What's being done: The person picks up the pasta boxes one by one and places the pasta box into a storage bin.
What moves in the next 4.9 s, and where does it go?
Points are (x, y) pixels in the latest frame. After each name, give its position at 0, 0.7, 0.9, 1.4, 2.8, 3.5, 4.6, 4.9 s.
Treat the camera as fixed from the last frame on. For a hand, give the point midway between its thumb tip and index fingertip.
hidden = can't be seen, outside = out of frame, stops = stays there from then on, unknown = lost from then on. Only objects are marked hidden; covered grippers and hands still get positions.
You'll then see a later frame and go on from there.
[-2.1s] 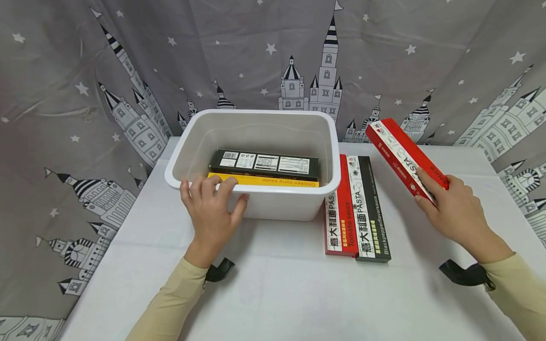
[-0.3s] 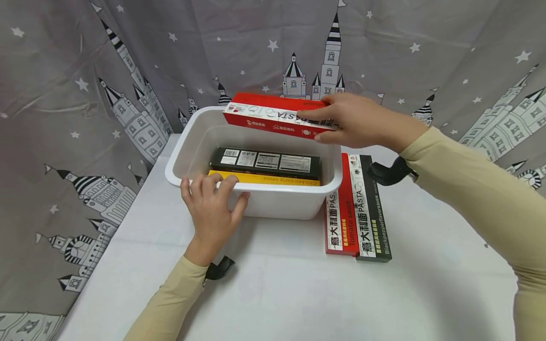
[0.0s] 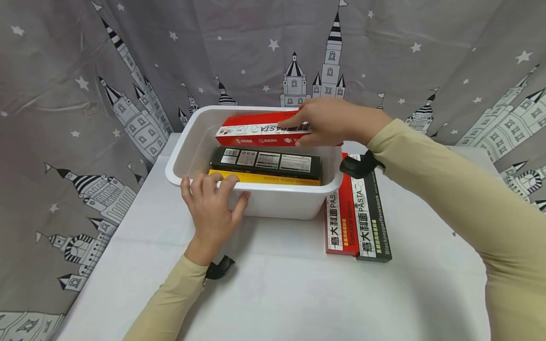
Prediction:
red pasta box: (275, 130) (262, 140) (259, 142) (259, 145) (266, 154) stops
right hand: (278, 135) (257, 144) (254, 146) (256, 151) (271, 150) (281, 140) (369, 158) (379, 169)

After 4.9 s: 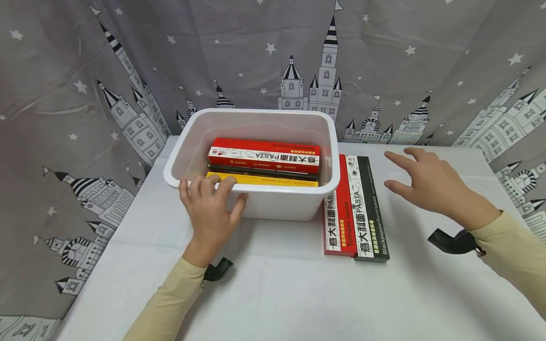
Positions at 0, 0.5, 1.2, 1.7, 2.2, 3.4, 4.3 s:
black pasta box: (366, 207) (366, 207) (366, 207) (366, 206) (369, 206) (375, 193) (380, 189)
right hand: (375, 170) (369, 187) (353, 204) (347, 209) (350, 209) (368, 206) (374, 200)

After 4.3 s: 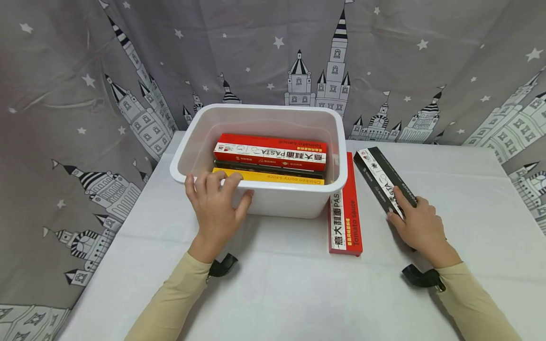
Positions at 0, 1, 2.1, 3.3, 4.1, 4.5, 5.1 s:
black pasta box: (389, 189) (412, 134) (299, 139) (260, 165) (259, 168) (261, 170) (262, 174)
right hand: (381, 199) (406, 140) (295, 146) (248, 173) (255, 175) stops

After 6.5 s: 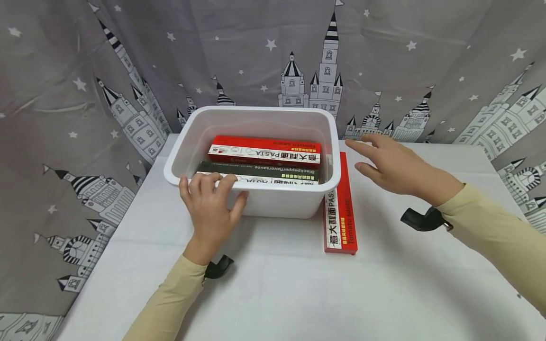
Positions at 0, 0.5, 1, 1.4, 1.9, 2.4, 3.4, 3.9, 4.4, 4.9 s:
red pasta box: (340, 203) (340, 203) (340, 203) (340, 203) (339, 201) (351, 193) (359, 189) (362, 187) (382, 176) (393, 138)
right hand: (340, 156) (339, 172) (334, 186) (326, 193) (318, 200) (338, 200) (343, 197) (345, 195) (364, 178) (383, 142)

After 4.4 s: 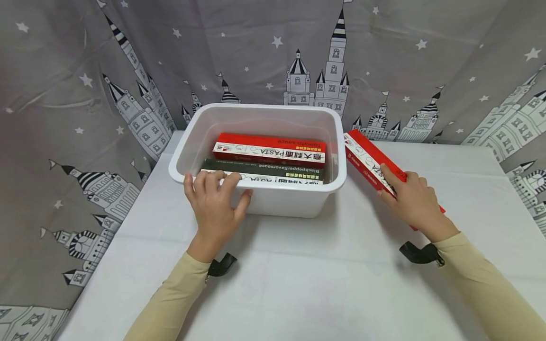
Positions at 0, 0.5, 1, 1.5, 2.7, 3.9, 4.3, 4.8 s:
red pasta box: (388, 177) (401, 138) (369, 122) (326, 128) (265, 143) (260, 153) stops
right hand: (370, 179) (390, 143) (360, 126) (317, 132) (250, 151) (251, 152) (252, 149) (297, 145)

